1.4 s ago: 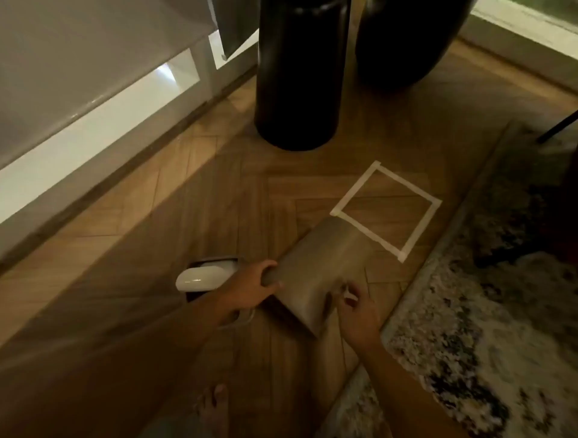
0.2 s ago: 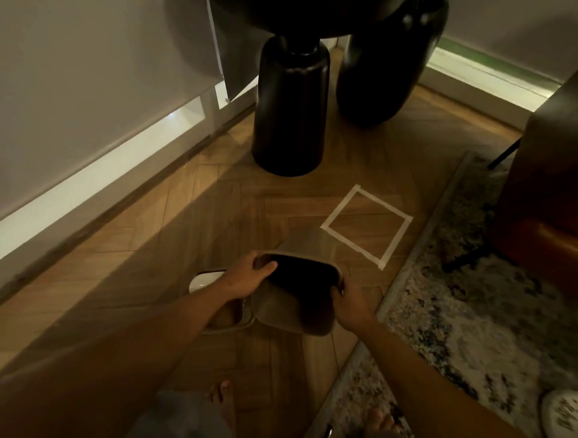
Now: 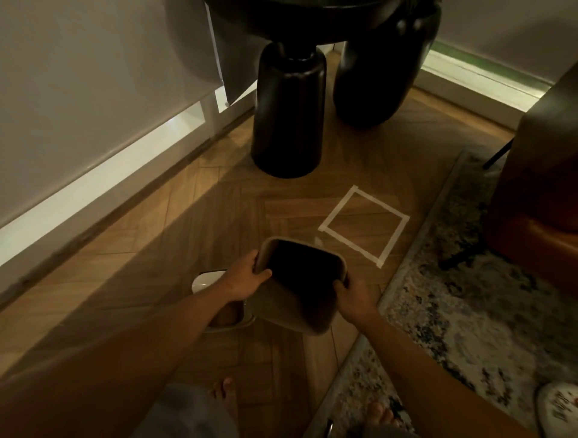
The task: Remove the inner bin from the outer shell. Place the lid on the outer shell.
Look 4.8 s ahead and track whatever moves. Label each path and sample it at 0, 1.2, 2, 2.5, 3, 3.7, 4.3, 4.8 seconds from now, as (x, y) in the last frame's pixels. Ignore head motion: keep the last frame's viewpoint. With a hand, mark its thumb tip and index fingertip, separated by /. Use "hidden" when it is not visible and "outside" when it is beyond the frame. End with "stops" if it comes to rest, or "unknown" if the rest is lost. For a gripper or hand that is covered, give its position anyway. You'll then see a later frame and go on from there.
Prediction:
taupe plastic trash can body: (297, 281) (311, 270) (308, 270) (308, 268) (309, 277) stops
taupe lid with white swing flap: (223, 301) (223, 301) (223, 301) (223, 301) (223, 301) (220, 298) (211, 289) (183, 255)
left hand: (271, 270)/(269, 258) (271, 262)/(274, 250) (271, 283)/(276, 252) (254, 273)/(249, 251) (198, 275)/(187, 259) (203, 290)/(195, 278) (192, 278)/(193, 276) (154, 243)/(150, 237)
right hand: (338, 281)/(331, 281) (342, 281)/(350, 268) (304, 314)/(305, 310) (281, 299)/(285, 282) (219, 289)/(230, 266) (221, 285)/(249, 272) (215, 276)/(239, 266) (190, 250)/(211, 231)

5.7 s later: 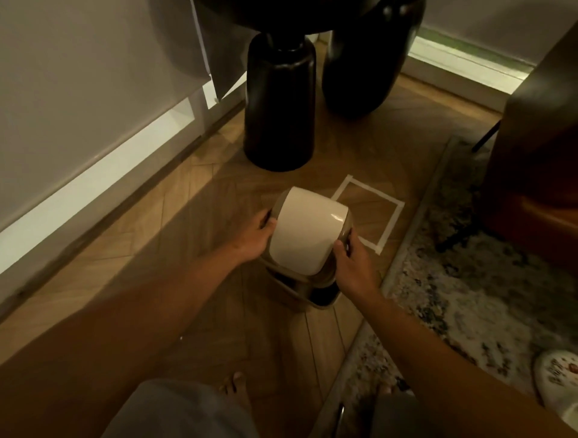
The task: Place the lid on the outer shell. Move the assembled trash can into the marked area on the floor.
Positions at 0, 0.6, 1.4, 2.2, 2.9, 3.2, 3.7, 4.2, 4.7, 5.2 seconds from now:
taupe plastic trash can body: (309, 289) (309, 289) (309, 289) (309, 289) (309, 289) (309, 289) (313, 301) (313, 297) hidden hidden
taupe lid with white swing flap: (307, 234) (318, 256) (316, 256) (331, 260) (329, 260) (329, 259) (328, 259) (329, 256) (334, 247) (342, 237)
left hand: (275, 217)/(273, 209) (287, 239)/(286, 229) (267, 262)/(270, 248) (282, 262)/(283, 250) (278, 260)/(276, 250) (279, 263)/(282, 249) (303, 301)/(286, 236) (308, 286)/(293, 238) (315, 274)/(301, 231) (321, 258)/(310, 223)
right hand: (338, 240)/(347, 220) (341, 275)/(356, 250) (334, 283)/(343, 271) (363, 291)/(358, 287) (359, 290)/(361, 276) (362, 290)/(375, 267) (310, 306)/(365, 272) (313, 296)/(359, 268) (322, 279)/(367, 257) (332, 271)/(374, 246)

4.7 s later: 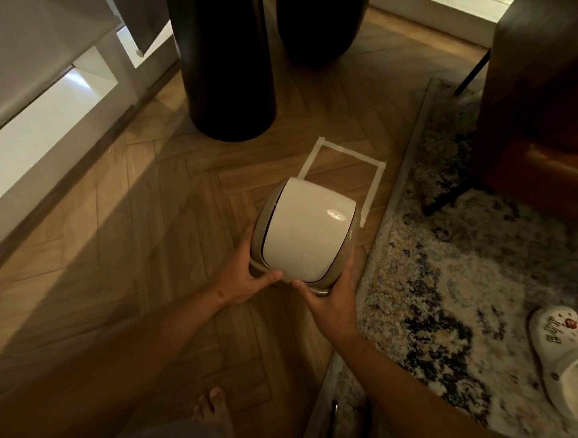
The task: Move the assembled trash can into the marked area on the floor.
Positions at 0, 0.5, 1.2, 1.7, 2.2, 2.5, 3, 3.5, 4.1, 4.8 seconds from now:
taupe plastic trash can body: hidden hidden (338, 219) (352, 193) (358, 172) (359, 165) (361, 160) (362, 156) (359, 155) (356, 163)
taupe lid with white swing flap: (306, 232) (317, 218) (354, 171) (367, 143) (374, 121) (374, 113) (375, 110) (377, 108) (375, 108) (372, 114)
left hand: (284, 273)/(262, 219) (291, 251)/(272, 206) (327, 208)/(311, 167) (340, 178)/(324, 140) (349, 152)/(333, 116) (350, 143)/(333, 110) (352, 140)/(336, 106) (357, 136)/(342, 101) (332, 129)/(325, 109) (330, 137)/(329, 142)
right hand: (294, 279)/(348, 241) (306, 266)/(356, 227) (343, 212)/(388, 178) (358, 182)/(397, 150) (365, 159)/(400, 132) (366, 149)/(403, 123) (368, 145)/(405, 118) (371, 147)/(404, 116) (392, 149)/(392, 150) (388, 159)/(385, 161)

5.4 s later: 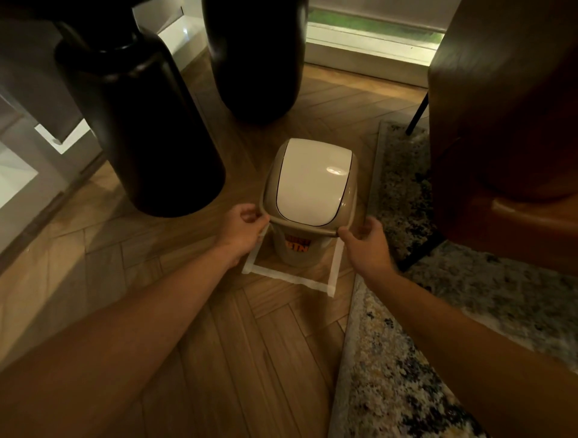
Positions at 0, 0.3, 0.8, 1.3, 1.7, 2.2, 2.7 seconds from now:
left hand: (266, 216)/(258, 208) (274, 221)/(260, 191) (272, 219)/(261, 193) (260, 207)/(253, 190) (262, 210)/(256, 193) (263, 206)/(259, 190) (274, 204)/(267, 174)
right hand: (341, 227)/(361, 219) (323, 235)/(352, 197) (329, 234)/(353, 195) (344, 222)/(352, 212) (345, 222)/(353, 212) (345, 221)/(349, 215) (331, 219)/(352, 184)

